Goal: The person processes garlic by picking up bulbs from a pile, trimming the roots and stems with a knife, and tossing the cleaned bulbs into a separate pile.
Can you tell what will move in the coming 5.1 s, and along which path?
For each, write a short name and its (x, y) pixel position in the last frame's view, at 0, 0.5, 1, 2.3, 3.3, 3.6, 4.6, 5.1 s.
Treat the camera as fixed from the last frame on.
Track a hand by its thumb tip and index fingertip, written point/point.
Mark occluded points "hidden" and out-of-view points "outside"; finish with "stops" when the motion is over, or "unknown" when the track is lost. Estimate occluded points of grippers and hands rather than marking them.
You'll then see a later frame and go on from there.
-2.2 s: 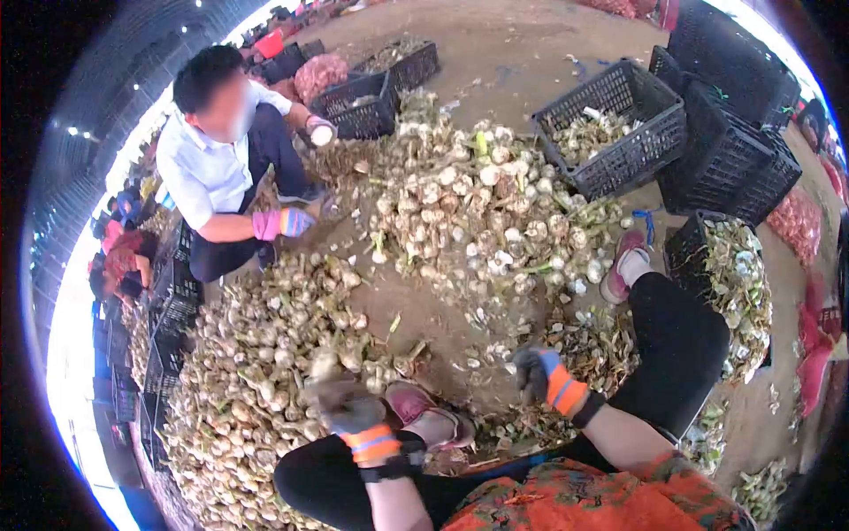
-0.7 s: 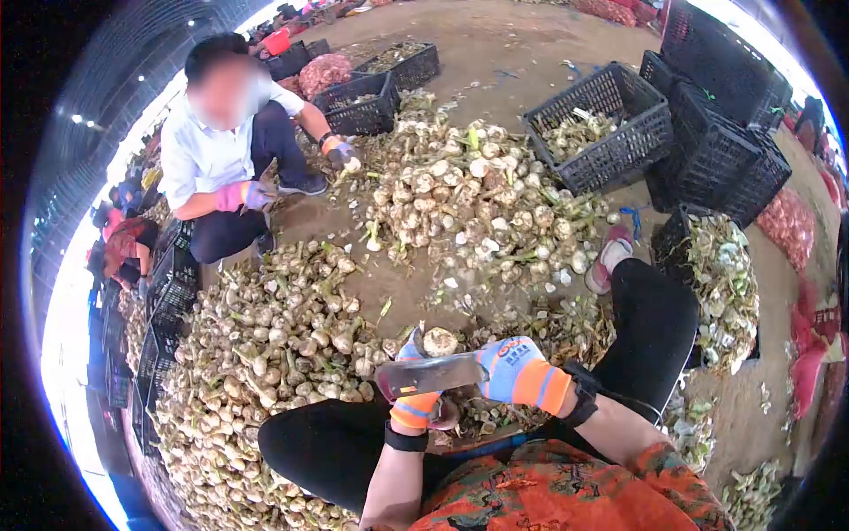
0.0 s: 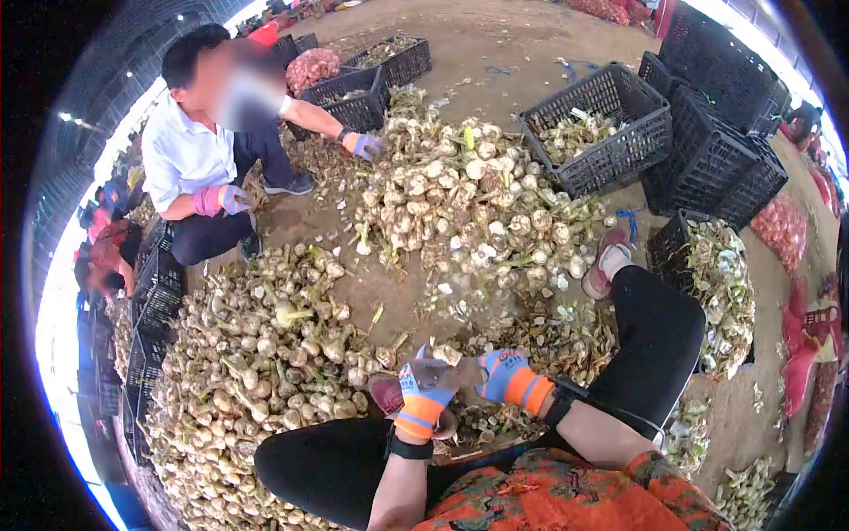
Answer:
steel cleaver knife: (448, 376) (485, 322) (564, 286) (697, 261) (459, 389) (437, 391) (499, 297) (481, 347)
garlic bulb: (438, 356) (398, 351) hidden hidden hidden hidden hidden hidden
garlic bulb: hidden hidden hidden (541, 253) (434, 354) (442, 358) (437, 359) (427, 353)
left hand: (464, 370)/(444, 356) (405, 342)/(406, 345) (301, 344)/(302, 340) (540, 288)/(548, 262) (435, 365)/(432, 340) (416, 350)/(435, 343) (459, 359)/(441, 347) (440, 358)/(439, 346)
right hand: (481, 387)/(483, 370) (476, 369)/(470, 365) (529, 320)/(531, 329) (657, 294)/(657, 282) (503, 395)/(508, 377) (488, 398)/(492, 377) (501, 335)/(499, 331) (485, 372)/(480, 364)

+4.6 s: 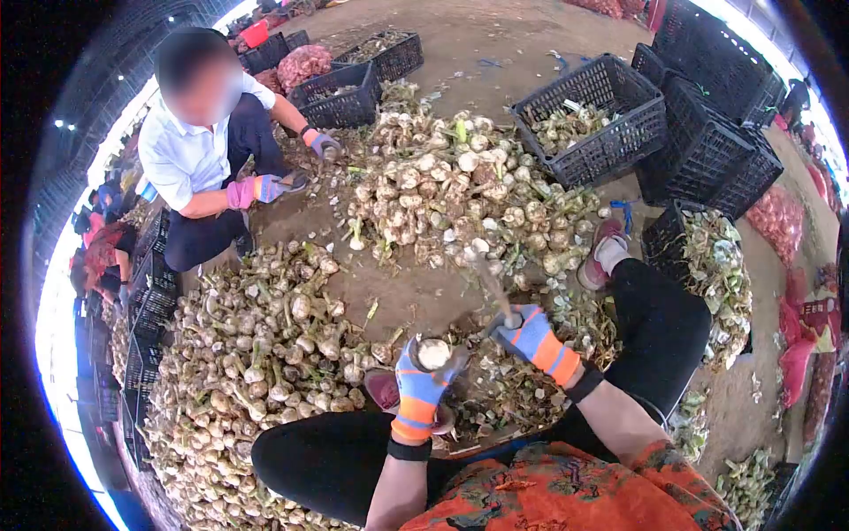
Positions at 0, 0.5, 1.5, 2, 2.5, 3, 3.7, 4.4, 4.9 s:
steel cleaver knife: (494, 289) (477, 340) (496, 295) (480, 363) (606, 280) (484, 338) (436, 390) (489, 324) (445, 361)
garlic bulb: (432, 353) (422, 347) (430, 357) (412, 354) hidden hidden hidden hidden hidden
garlic bulb: hidden hidden hidden hidden hidden (448, 331) (442, 361) (428, 354) (413, 353)
left hand: (454, 353)/(435, 341) (435, 352)/(434, 340) (448, 355)/(435, 346) (400, 354)/(402, 349) (500, 343)/(484, 335) (455, 327)/(449, 318) (439, 364)/(435, 349) (450, 363)/(423, 340) (417, 360)/(421, 351)
right hand: (497, 327)/(494, 323) (481, 365)/(476, 357) (496, 332)/(501, 322) (485, 362)/(483, 362) (557, 326)/(560, 315) (511, 357)/(511, 347) (484, 398)/(484, 379) (492, 355)/(492, 345) (463, 383)/(460, 371)

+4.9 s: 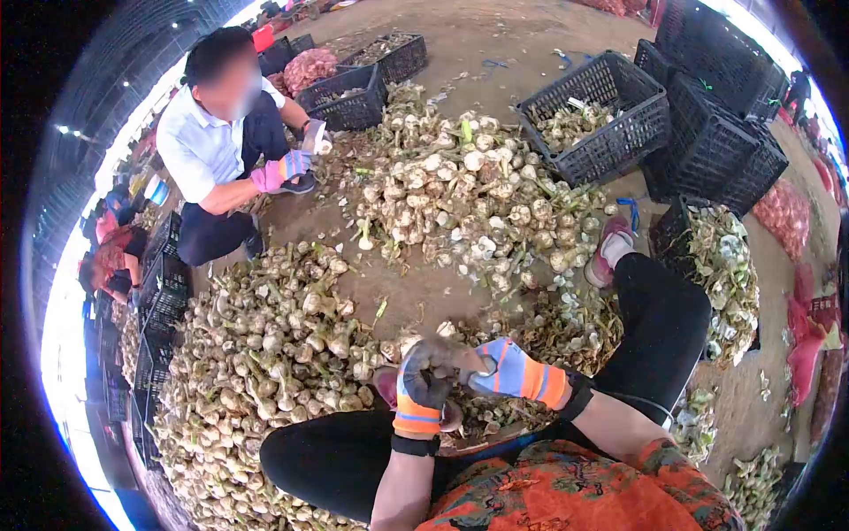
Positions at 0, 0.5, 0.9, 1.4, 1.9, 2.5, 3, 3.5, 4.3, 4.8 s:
steel cleaver knife: (451, 356) (498, 306) (524, 259) (492, 259) (484, 301) (477, 347) (578, 276) (657, 250) (479, 364) (458, 377)
garlic bulb: (419, 348) (428, 347) (290, 365) hidden hidden hidden hidden hidden hidden hidden
garlic bulb: hidden hidden hidden (271, 392) (397, 366) (457, 358) (344, 333) hidden hidden hidden
garlic bulb: hidden hidden hidden hidden hidden hidden hidden (532, 267) (480, 332) (469, 350)
left hand: (423, 355)/(427, 346) (437, 354)/(436, 354) (287, 383)/(297, 386) (280, 379)/(273, 381) (365, 342)/(378, 333) (454, 345)/(462, 339) (350, 345)/(354, 331) (539, 292)/(516, 267) (471, 324)/(480, 316) (480, 360)/(464, 336)
right hand: (469, 377)/(465, 366) (501, 333)/(504, 325) (504, 311)/(499, 308) (468, 316)/(469, 316) (482, 335)/(477, 333) (514, 357)/(516, 346) (575, 285)/(568, 288) (597, 283)/(601, 284) (527, 377)/(529, 358) (507, 389)/(508, 370)

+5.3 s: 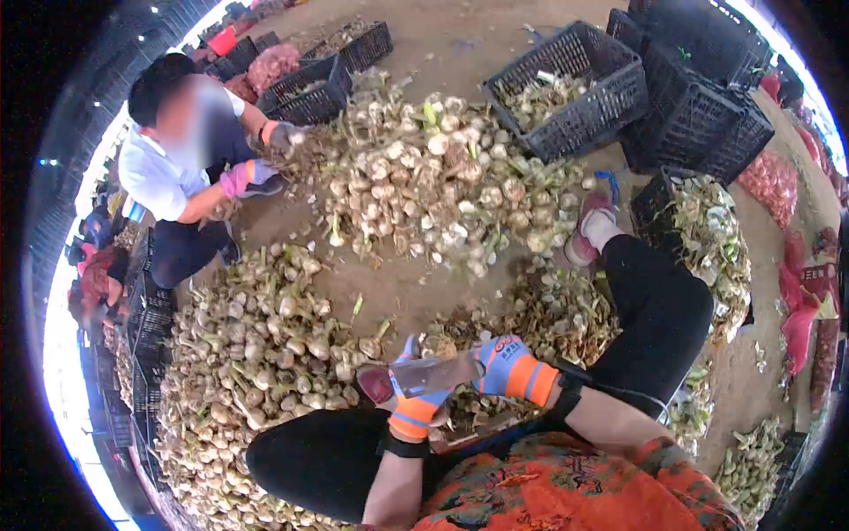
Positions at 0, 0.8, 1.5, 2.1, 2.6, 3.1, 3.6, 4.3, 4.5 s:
steel cleaver knife: (435, 374) (466, 338) (445, 346) (456, 323) (436, 356) (597, 250) (595, 234) (471, 310) (425, 384)
garlic bulb: (438, 348) (428, 352) (452, 373) (443, 367) (405, 347) (258, 368) hidden hidden hidden
garlic bulb: hidden hidden hidden hidden hidden hidden (450, 255) (415, 356) (411, 357)
left hand: (433, 353)/(434, 336) (444, 356)/(427, 338) (472, 389)/(454, 353) (455, 377)/(441, 352) (418, 349)/(419, 342) (276, 364)/(285, 353) (456, 257)/(457, 256) (437, 363)/(417, 337) (399, 355)/(402, 338)
right hand: (480, 383)/(481, 363) (476, 362)/(477, 348) (485, 367)/(486, 351) (491, 352)/(497, 342) (456, 370)/(450, 358) (553, 280)/(548, 276) (537, 286)/(535, 278) (461, 349)/(453, 333) (464, 381)/(466, 362)

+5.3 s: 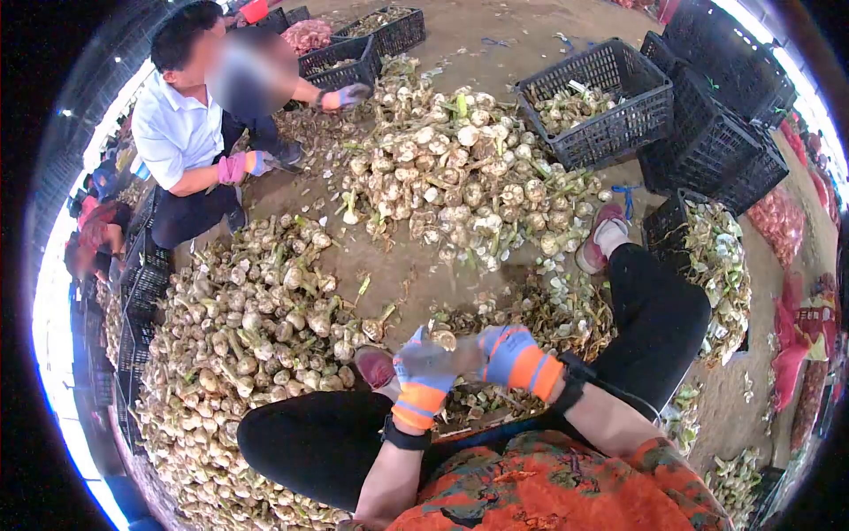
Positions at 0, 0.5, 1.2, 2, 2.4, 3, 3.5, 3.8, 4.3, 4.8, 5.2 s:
steel cleaver knife: (443, 357) (438, 336) (582, 241) (436, 355) (433, 368) (460, 328) (620, 250) (616, 238) (539, 274) (436, 377) (441, 363)
garlic bulb: (442, 341) (414, 328) hidden hidden hidden hidden hidden hidden hidden hidden hidden
garlic bulb: hidden hidden (421, 275) (452, 323) (444, 338) (414, 330) hidden hidden hidden hidden hidden
garlic bulb: hidden hidden hidden hidden hidden hidden hidden (485, 234) (495, 292) (443, 338) (440, 336)
left hand: (448, 347)/(439, 332) (415, 332)/(419, 318) (420, 273)/(417, 270) (442, 316)/(454, 303) (455, 347)/(441, 327) (426, 323)/(427, 321) (358, 285)/(366, 284) (496, 250)/(487, 249) (506, 307)/(493, 282) (446, 343)/(438, 322) (419, 332)/(437, 326)
right hand: (486, 354)/(489, 339) (462, 357)/(456, 345) (534, 287)/(539, 296) (489, 367)/(490, 347) (485, 378)/(486, 360) (470, 355)/(465, 344) (572, 276)/(565, 281) (565, 275)/(561, 273) (524, 282)/(517, 277) (487, 386)/(488, 364) (484, 378)/(488, 356)

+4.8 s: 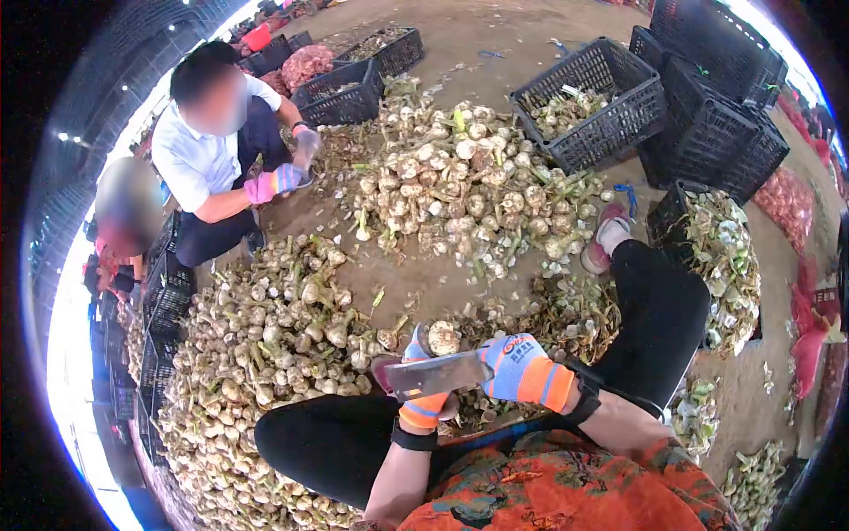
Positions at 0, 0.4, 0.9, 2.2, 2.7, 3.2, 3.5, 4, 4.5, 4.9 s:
steel cleaver knife: (438, 374) (443, 362) (475, 308) (600, 250) (535, 275) (438, 364) (429, 366) (445, 365) (468, 321) (517, 304)
garlic bulb: hidden hidden hidden (493, 256) (489, 287) (434, 331) (435, 335) (441, 335) (391, 328) (314, 324)
left hand: (446, 341)/(439, 323) (422, 333)/(439, 327) (449, 341)/(424, 320) (513, 286)/(504, 260) (489, 291)/(485, 276) (406, 327)/(428, 319) (447, 339)/(434, 324) (457, 360)/(442, 341) (393, 322)/(394, 333) (303, 341)/(311, 333)
right hand: (486, 381)/(487, 361) (484, 375)/(489, 355) (498, 335)/(505, 325) (538, 312)/(546, 305) (522, 284)/(518, 273) (487, 375)/(488, 354) (478, 373)/(481, 353) (480, 371)/(484, 351) (459, 355)/(455, 351) (518, 309)/(515, 314)

